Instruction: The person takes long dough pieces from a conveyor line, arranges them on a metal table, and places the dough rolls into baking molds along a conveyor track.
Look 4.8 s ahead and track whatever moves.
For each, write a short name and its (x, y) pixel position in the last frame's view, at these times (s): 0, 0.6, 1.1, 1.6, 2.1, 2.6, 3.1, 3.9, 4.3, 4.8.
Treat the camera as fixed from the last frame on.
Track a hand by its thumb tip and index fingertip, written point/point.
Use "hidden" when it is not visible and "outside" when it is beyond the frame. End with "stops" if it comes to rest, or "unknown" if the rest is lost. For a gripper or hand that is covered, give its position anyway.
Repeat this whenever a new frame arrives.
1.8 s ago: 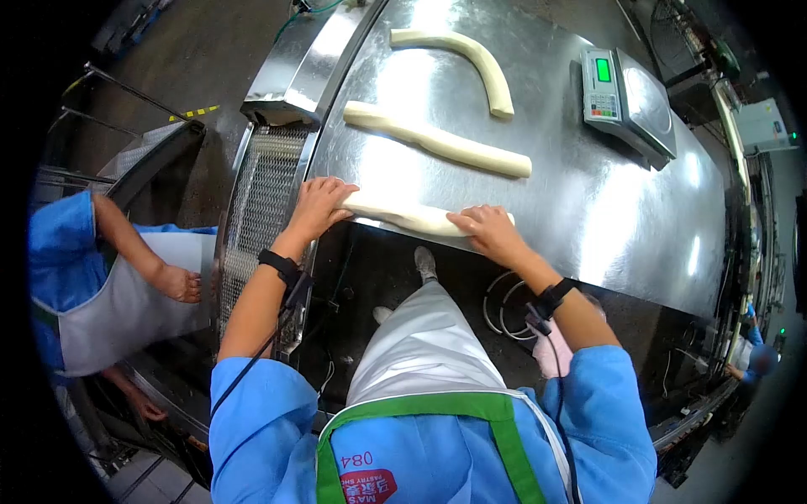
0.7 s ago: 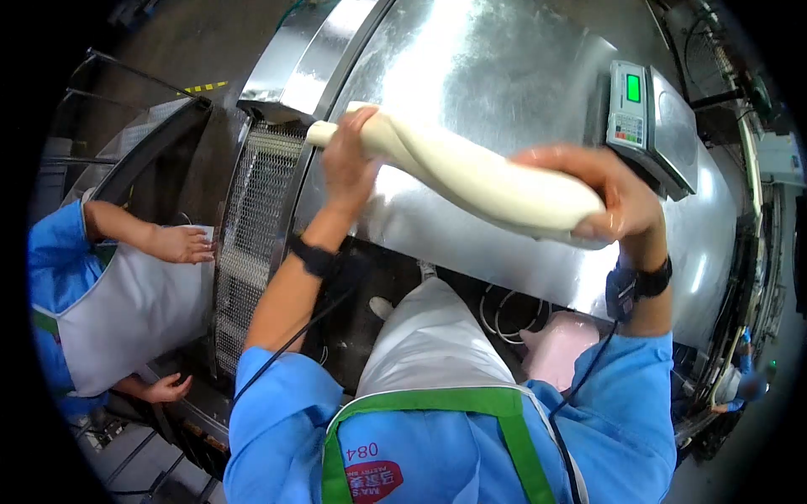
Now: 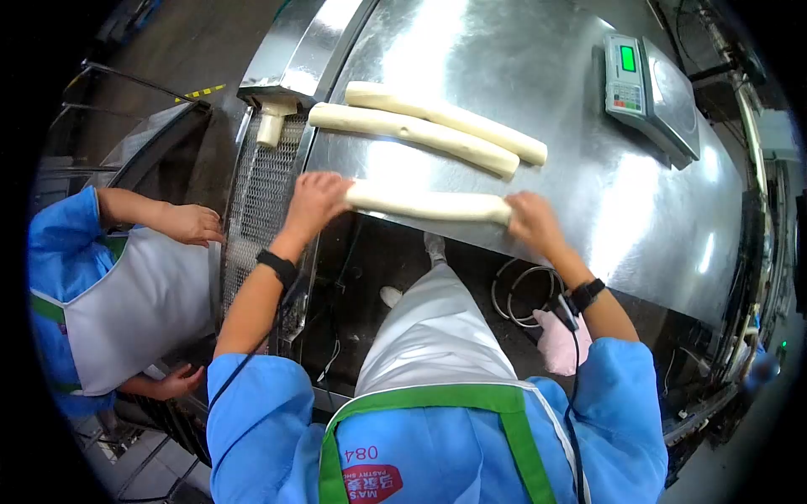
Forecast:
long dough roll: (426, 205) (424, 176) (425, 159) (425, 151) (428, 155) (420, 150) (393, 155) stops
long dough roll: hidden hidden hidden hidden hidden (283, 131) (283, 131) (283, 131) (283, 131) (263, 230)
left hand: (345, 199)/(346, 175) (324, 193)/(327, 166) (335, 147)/(314, 116) (475, 173)/(473, 147) (343, 142)/(334, 130) (331, 128)/(313, 108) (341, 261)/(309, 219) (337, 437)/(326, 427) (312, 364)/(288, 355) (251, 319)/(235, 316)
right hand: (513, 217)/(509, 200) (512, 217)/(506, 193) (524, 202)/(533, 178) (511, 180)/(520, 159) (515, 194)/(520, 172) (522, 177)/(511, 146) (489, 183)/(480, 143) (474, 205)/(455, 160) (463, 210)/(460, 177) (477, 194)/(461, 162)

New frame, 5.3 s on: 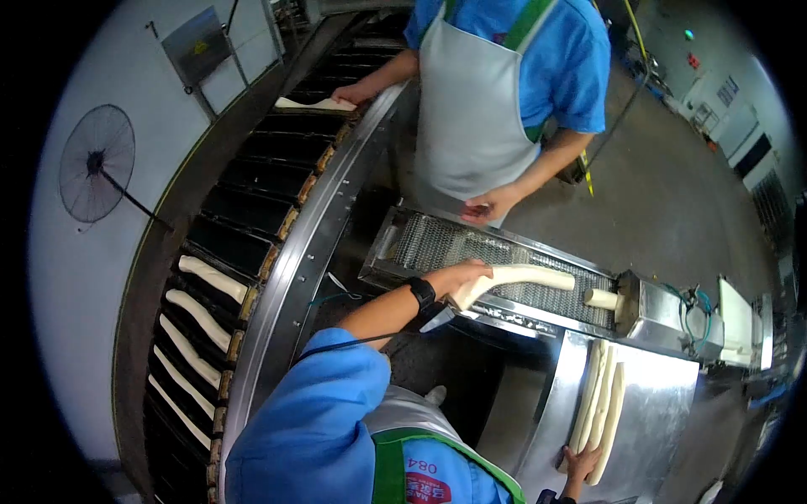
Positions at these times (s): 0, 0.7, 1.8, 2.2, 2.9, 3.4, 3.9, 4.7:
long dough roll: (603, 403) (603, 403) (557, 203) (329, 43) (315, 112) (315, 112) (309, 95) (338, 71)
long dough roll: (589, 401) (589, 401) (528, 207) (313, 54) (301, 129) stops
long dough roll: (511, 275) (429, 176) (301, 109) (301, 109) (285, 144) (276, 146) (262, 133) (262, 133)
left hand: (492, 275)/(492, 278) (408, 127)/(428, 131) (296, 99)/(300, 100) (217, 158)/(224, 152) (310, 142)/(309, 144) (308, 153)/(297, 148) (323, 107)/(325, 106) (348, 99)/(357, 98)
right hand: (564, 454)/(591, 442) (569, 424)/(588, 413) (571, 169)/(594, 164) (307, 46)/(318, 39) (468, 201)/(471, 203) (491, 230)/(491, 237) (487, 184)/(485, 190) (501, 156)/(501, 161)

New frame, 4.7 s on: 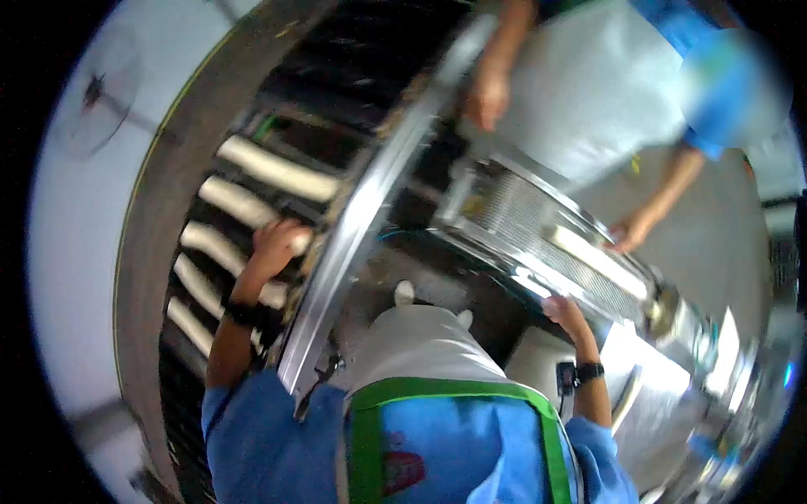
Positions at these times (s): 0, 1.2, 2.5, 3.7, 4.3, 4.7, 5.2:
long dough roll: (250, 210) (301, 387) (301, 387) (301, 387) hidden hidden hidden
long dough roll: (627, 397) (607, 415) (603, 401) (609, 382) (598, 403) (594, 403) (603, 403)
long dough roll: hidden hidden (640, 285) (640, 285) (640, 285) (600, 240) (587, 235)
left hand: (290, 247)/(306, 231) (548, 321)/(548, 312) (573, 341)/(574, 339) (497, 317)/(500, 307) (573, 297)/(585, 285) (606, 295)/(624, 283) (596, 281)/(611, 268)
right hand: (545, 305)/(544, 308) (575, 441)/(593, 441) (568, 431)/(578, 431) (617, 384)/(621, 384) (567, 430)/(586, 432) (553, 441)/(563, 447) (568, 430)/(586, 429)

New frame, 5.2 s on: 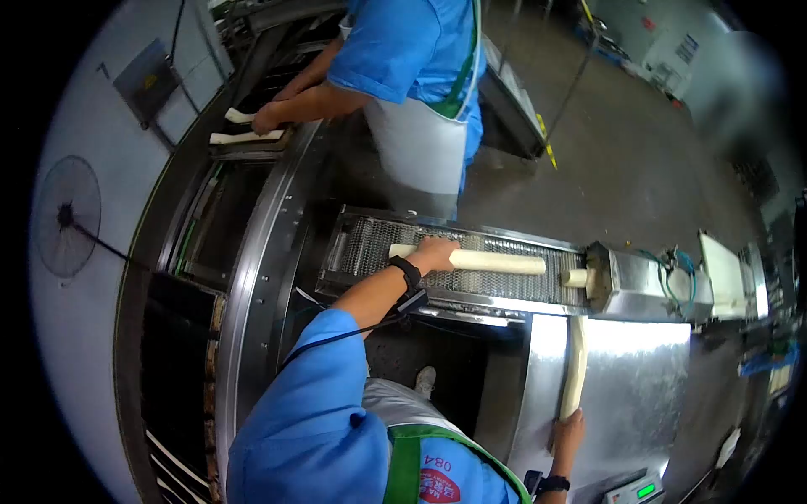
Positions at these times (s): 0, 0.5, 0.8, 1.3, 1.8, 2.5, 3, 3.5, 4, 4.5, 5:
long dough roll: (576, 374) (578, 363) (579, 362) (577, 356) (553, 361) (212, 110) (228, 162) (228, 162) (236, 165) (233, 162) (229, 163)
long dough roll: (467, 260) (472, 245) (437, 251) (261, 169) (227, 174) (221, 193) stops
left hand: (448, 266)/(457, 247) (450, 237)/(458, 237) (394, 232)/(403, 223) (199, 144)/(217, 135) (222, 156)/(228, 163) (198, 288)/(198, 276) (204, 270)/(203, 259) (222, 176)/(226, 178) (228, 161)/(230, 161) (227, 161)/(230, 159) (247, 161)/(254, 158)
right hand: (558, 424)/(579, 409) (566, 414)/(577, 408) (570, 405)/(581, 396) (563, 400)/(575, 391) (558, 384)/(563, 372) (180, 128)/(192, 117) (262, 191)/(261, 179) (401, 269)/(403, 264) (448, 329)/(450, 328) (448, 315)/(450, 312) (455, 338)/(456, 336)

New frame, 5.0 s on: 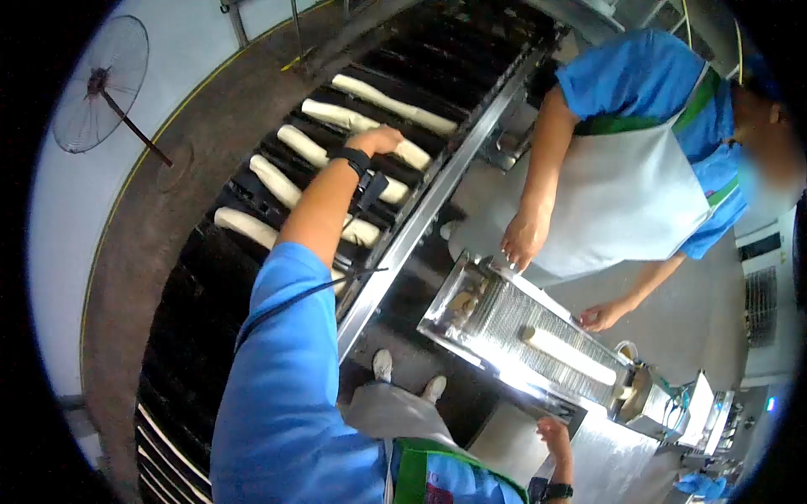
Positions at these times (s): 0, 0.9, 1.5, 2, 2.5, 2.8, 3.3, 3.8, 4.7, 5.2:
long dough roll: (366, 129) (329, 248) stops
long dough roll: hidden hidden hidden hidden (609, 336) (609, 336) (609, 336) (609, 336) (581, 312) (549, 292)
left hand: (392, 139)/(398, 137) (364, 285)/(358, 255) (445, 325)/(447, 305) (400, 368)/(397, 351) (388, 317)/(384, 306) (355, 246)/(348, 237) (339, 249)/(325, 258) (491, 244)/(484, 246) (460, 272)/(457, 269) (446, 271)/(444, 270)
right hand: (541, 425)/(540, 421) (558, 408)/(558, 401) (583, 432)/(583, 428) (602, 389)/(616, 368) (577, 359)/(590, 339) (574, 357)/(587, 344) (589, 351)/(599, 346) (602, 399)/(614, 398) (597, 333)/(603, 317) (567, 307)/(570, 294)

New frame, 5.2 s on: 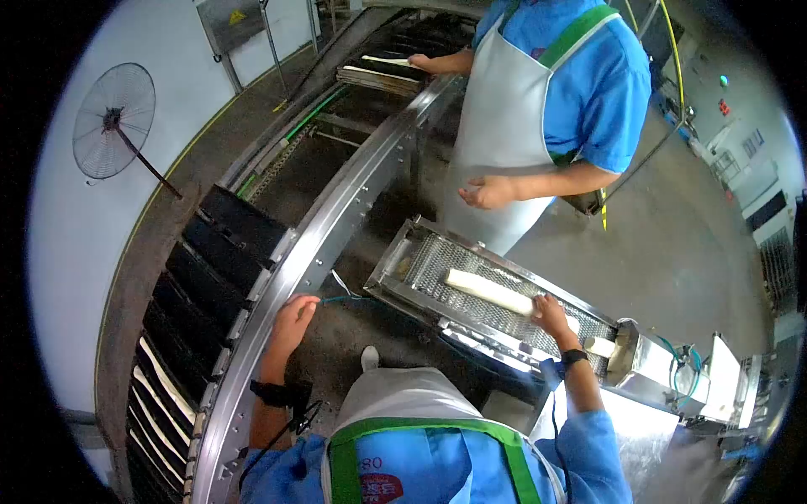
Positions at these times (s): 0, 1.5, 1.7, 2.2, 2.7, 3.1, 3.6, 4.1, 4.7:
long dough roll: (507, 299) (318, 121) (318, 140) stops
long dough roll: hidden hidden hidden hidden (574, 312) (572, 315) (548, 247) (352, 94) (335, 116)
left hand: (311, 306)/(314, 303) (298, 236)/(277, 233) (293, 245)/(271, 240) (290, 229)/(275, 222) (299, 200)/(290, 190) (307, 196)/(296, 188) (301, 201)/(290, 192) (300, 202)/(289, 188) (320, 107)/(321, 109)
right hand: (532, 320)/(536, 301) (310, 127)/(315, 123) (315, 148)/(327, 134) (430, 240)/(431, 239) (543, 311)/(556, 294) (553, 308)/(559, 291) (566, 231)/(576, 219) (390, 100)/(397, 94) (465, 180)/(463, 182)

